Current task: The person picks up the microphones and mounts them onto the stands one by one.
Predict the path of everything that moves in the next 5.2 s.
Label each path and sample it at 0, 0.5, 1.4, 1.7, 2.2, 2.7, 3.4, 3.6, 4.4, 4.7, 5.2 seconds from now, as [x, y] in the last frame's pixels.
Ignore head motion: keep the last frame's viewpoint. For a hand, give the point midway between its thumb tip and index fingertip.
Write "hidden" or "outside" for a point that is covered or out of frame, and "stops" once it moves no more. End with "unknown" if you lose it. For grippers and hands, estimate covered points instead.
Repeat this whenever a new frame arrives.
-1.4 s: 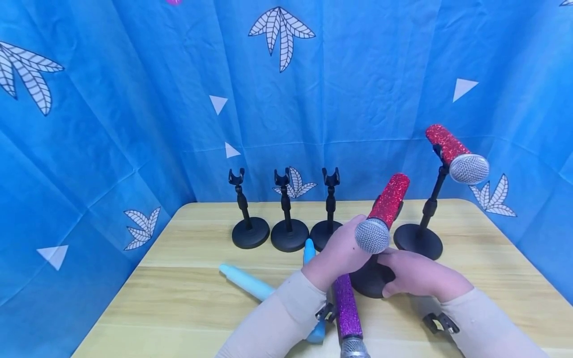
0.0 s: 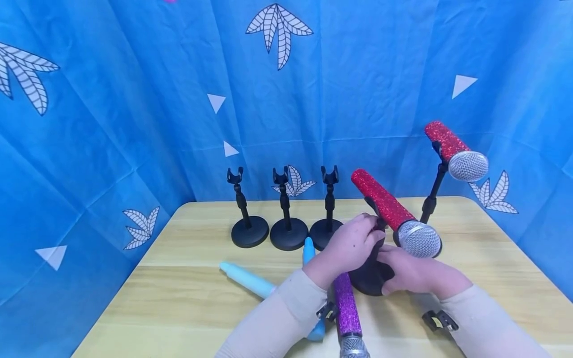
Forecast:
red glitter microphone: [394, 212] [390, 209] [385, 205] [391, 198] [396, 177] [396, 175] [397, 175] [396, 175] [398, 176] [398, 177] [394, 175]
black microphone stand: [374, 256] [374, 256] [376, 253] [376, 247] [378, 241] stops
left hand: [380, 233] [381, 226] [377, 219] [378, 212] [380, 196] [381, 192] stops
right hand: [373, 276] [375, 275] [372, 247] [374, 230] [375, 232] [373, 235] [376, 236] [378, 238] stops

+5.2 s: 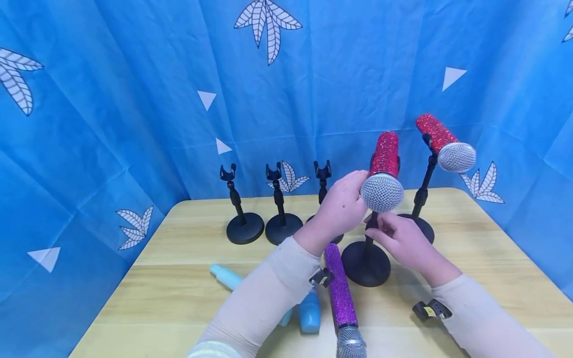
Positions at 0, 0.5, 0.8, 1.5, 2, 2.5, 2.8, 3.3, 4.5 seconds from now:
red glitter microphone: [384, 169] [388, 169] [388, 169] [389, 170] [391, 153] [386, 142] stops
black microphone stand: [371, 230] [378, 234] [380, 237] [376, 233] [370, 212] [370, 201] [371, 201] [350, 206] [350, 206]
left hand: [371, 186] [373, 188] [370, 206] [358, 284] [361, 265] [361, 247] [358, 246] [332, 241] [312, 202]
right hand: [371, 233] [366, 230] [371, 242] [370, 284] [369, 263] [371, 250] [371, 249] [361, 251] [343, 280]

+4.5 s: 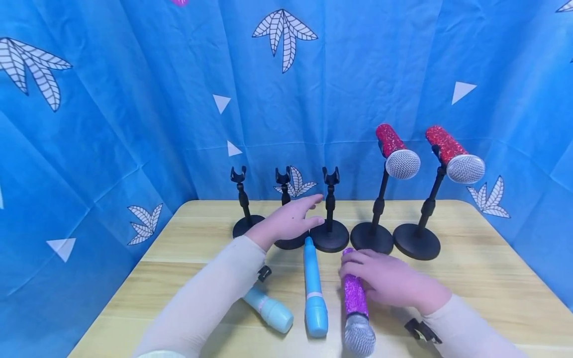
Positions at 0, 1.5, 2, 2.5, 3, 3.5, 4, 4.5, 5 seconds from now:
purple glitter microphone: [355, 301] [365, 204] [358, 177] [338, 184] [336, 179] [336, 185] [332, 209] stops
black microphone stand: [330, 207] [322, 230] [318, 233] [320, 233] [323, 234] [324, 233] [323, 248] [327, 257] [326, 258]
left hand: [320, 206] [332, 217] [331, 223] [332, 223] [333, 221] [332, 222] [328, 220] stops
right hand: [349, 284] [349, 207] [336, 180] [321, 186] [315, 194] [318, 197] [317, 201] [318, 205] [318, 206]

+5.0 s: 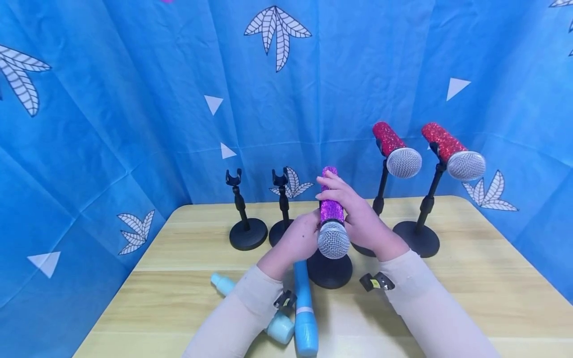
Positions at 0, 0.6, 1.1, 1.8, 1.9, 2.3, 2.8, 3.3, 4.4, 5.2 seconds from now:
purple glitter microphone: [332, 211] [332, 209] [331, 209] [334, 210] [334, 209] [333, 210] [325, 208] [333, 210] [333, 210] [331, 196]
black microphone stand: [330, 264] [329, 262] [329, 263] [326, 260] [326, 259] [327, 261] [328, 247] [325, 258] [325, 259] [328, 250]
right hand: [317, 208] [340, 210] [334, 268] [332, 276] [333, 276] [334, 276] [334, 275] [333, 275] [331, 267] [331, 268]

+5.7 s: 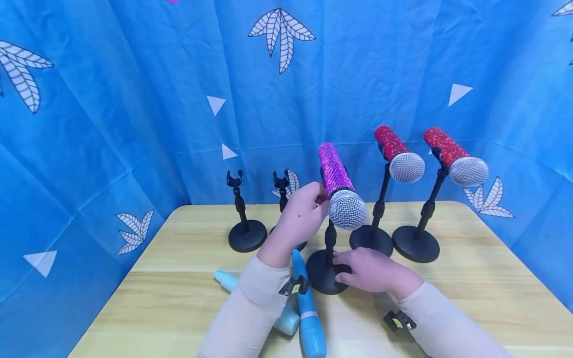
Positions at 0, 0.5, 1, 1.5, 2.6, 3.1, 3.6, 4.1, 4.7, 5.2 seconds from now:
right hand: [331, 271] [329, 255] [326, 229] [316, 241] [330, 228] [328, 237] [325, 235] [329, 240] stops

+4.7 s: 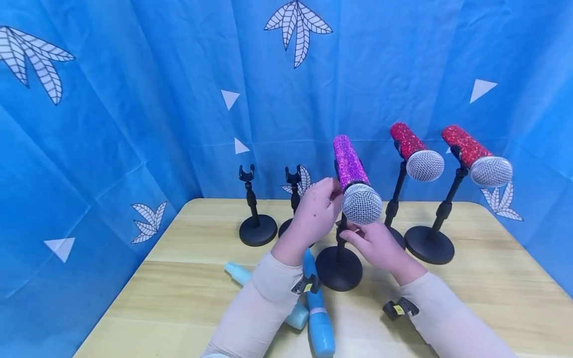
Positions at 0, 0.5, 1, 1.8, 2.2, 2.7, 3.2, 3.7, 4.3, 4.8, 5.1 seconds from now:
purple glitter microphone: [355, 177] [354, 176] [354, 178] [352, 175] [353, 175] [352, 174] [352, 157] [351, 149] stops
black microphone stand: [341, 236] [342, 235] [342, 235] [343, 235] [343, 235] [342, 234] [342, 216] [342, 207] stops
left hand: [339, 195] [340, 196] [340, 195] [327, 235] [330, 287] [332, 292] [333, 268] [335, 256] [319, 249] [266, 226] [266, 215]
right hand: [342, 235] [341, 238] [341, 238] [354, 246] [349, 285] [347, 293] [347, 268] [348, 254] [332, 257] [310, 274] [307, 282]

